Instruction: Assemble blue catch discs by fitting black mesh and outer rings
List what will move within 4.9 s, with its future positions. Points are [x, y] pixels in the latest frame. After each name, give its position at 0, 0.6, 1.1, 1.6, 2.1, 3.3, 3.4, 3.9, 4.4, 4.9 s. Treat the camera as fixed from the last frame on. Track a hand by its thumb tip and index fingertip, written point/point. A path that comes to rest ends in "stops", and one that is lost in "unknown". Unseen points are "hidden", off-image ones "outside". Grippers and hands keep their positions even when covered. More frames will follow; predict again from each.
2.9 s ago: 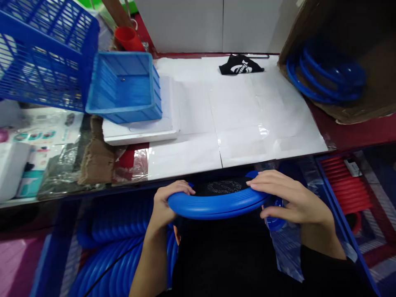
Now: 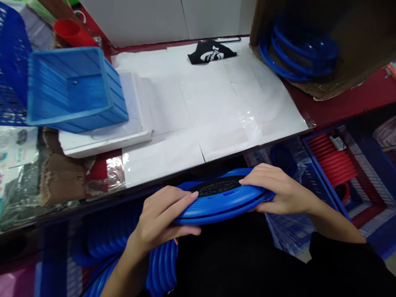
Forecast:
blue catch disc with black mesh: [220, 196] [209, 205] [206, 208] [218, 207] [221, 205] [224, 196] [224, 198] [222, 196] [224, 197] [232, 198]
left hand: [202, 228]/[199, 193] [169, 238]/[172, 202] [163, 233]/[169, 206] [170, 222]/[178, 197] [174, 225]/[179, 201] [203, 220]/[209, 200] [210, 216]/[213, 196] [201, 218]/[209, 200] [212, 220]/[214, 197] [217, 225]/[220, 195]
right hand: [249, 205]/[237, 184] [249, 201]/[240, 185] [254, 211]/[242, 188] [255, 222]/[249, 191] [265, 209]/[254, 188] [249, 216]/[238, 194] [243, 217]/[235, 195] [257, 204]/[245, 186] [251, 213]/[241, 188] [258, 207]/[248, 188]

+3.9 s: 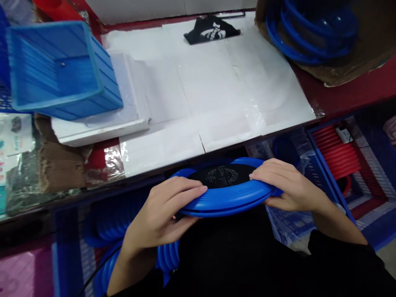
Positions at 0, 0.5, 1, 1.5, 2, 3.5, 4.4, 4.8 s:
blue catch disc with black mesh: [222, 186] [224, 188] [233, 189] [233, 193] [253, 191] [249, 181] [245, 184] [241, 185]
left hand: [200, 208]/[208, 190] [211, 210]/[213, 187] [217, 215]/[219, 185] [221, 219]/[220, 194] [262, 211]/[255, 183] [246, 202]/[253, 180] [225, 202]/[233, 179] [230, 200]/[235, 180]
right hand: [258, 195]/[246, 177] [252, 204]/[242, 178] [259, 198]/[249, 179] [262, 196]/[251, 181] [268, 198]/[255, 183] [265, 203]/[256, 180] [268, 202]/[263, 178] [258, 196]/[254, 179]

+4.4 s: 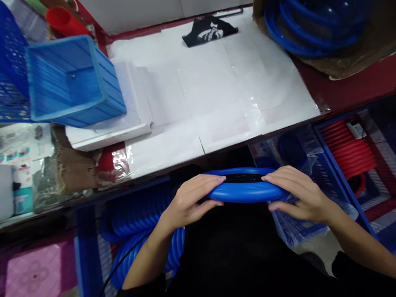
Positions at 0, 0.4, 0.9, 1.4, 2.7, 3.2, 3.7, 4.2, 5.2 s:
blue catch disc with black mesh: [243, 185] [238, 187] [234, 185] [241, 184] [224, 193] [213, 190] [219, 191] [215, 199] [217, 187]
left hand: [223, 203]/[230, 181] [228, 201]/[231, 181] [192, 203]/[190, 181] [230, 205]/[232, 180] [213, 215]/[215, 190] [194, 216]/[197, 196] [203, 219]/[205, 187] [205, 215]/[203, 194] [198, 205]/[197, 186]
right hand: [267, 203]/[260, 179] [256, 197]/[252, 180] [273, 186]/[265, 158] [258, 198]/[252, 180] [249, 216]/[240, 185] [237, 219]/[229, 186] [242, 211]/[233, 186] [235, 213]/[229, 187] [228, 204]/[226, 180]

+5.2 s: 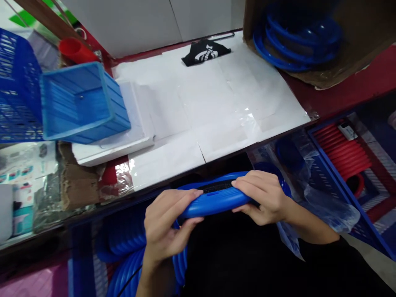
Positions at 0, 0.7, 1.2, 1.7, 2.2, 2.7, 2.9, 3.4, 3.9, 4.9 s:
blue catch disc with black mesh: [220, 194] [218, 194] [189, 196] [203, 182] [226, 204] [221, 159] [229, 163] [225, 163] [231, 167] [203, 206]
left hand: [203, 213]/[202, 194] [205, 211]/[203, 192] [145, 212]/[146, 202] [148, 196]/[150, 183] [91, 227]/[138, 174] [80, 221]/[137, 162] [97, 200]/[134, 149] [197, 222]/[171, 192] [190, 217]/[176, 194] [172, 199]/[177, 196]
right hand: [231, 209]/[229, 186] [238, 209]/[232, 191] [238, 184]/[229, 170] [238, 165]/[235, 156] [243, 137]/[232, 136] [241, 127]/[231, 130] [250, 119]/[238, 120] [268, 139]/[257, 128] [270, 146]/[264, 135] [243, 215]/[222, 210]

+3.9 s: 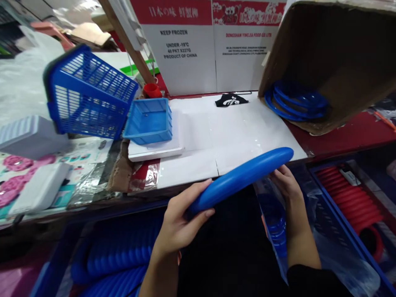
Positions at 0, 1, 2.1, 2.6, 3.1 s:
blue catch disc with black mesh: [240, 181] [212, 211] outside outside outside
left hand: [209, 206]/[207, 182] [182, 205]/[185, 204] unknown
right hand: [273, 170]/[268, 162] [248, 216]/[234, 202] outside [151, 208]/[158, 211] [148, 244]/[156, 242]

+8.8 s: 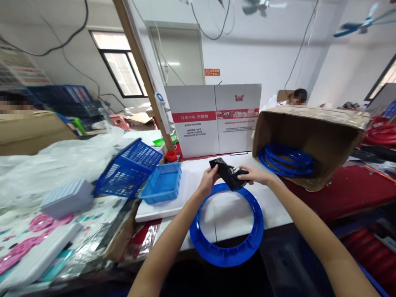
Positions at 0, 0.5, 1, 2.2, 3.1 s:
black mesh with white logo: [229, 174] [219, 183] [208, 206] [227, 216] [225, 217]
left hand: [221, 165]/[223, 170] [218, 178]/[219, 178] [206, 184]/[210, 186] [226, 232]/[228, 221] [235, 227]/[226, 208]
right hand: [235, 177]/[236, 174] [222, 186]/[219, 183] [227, 177]/[229, 177] [239, 225]/[238, 221] [238, 198]/[229, 194]

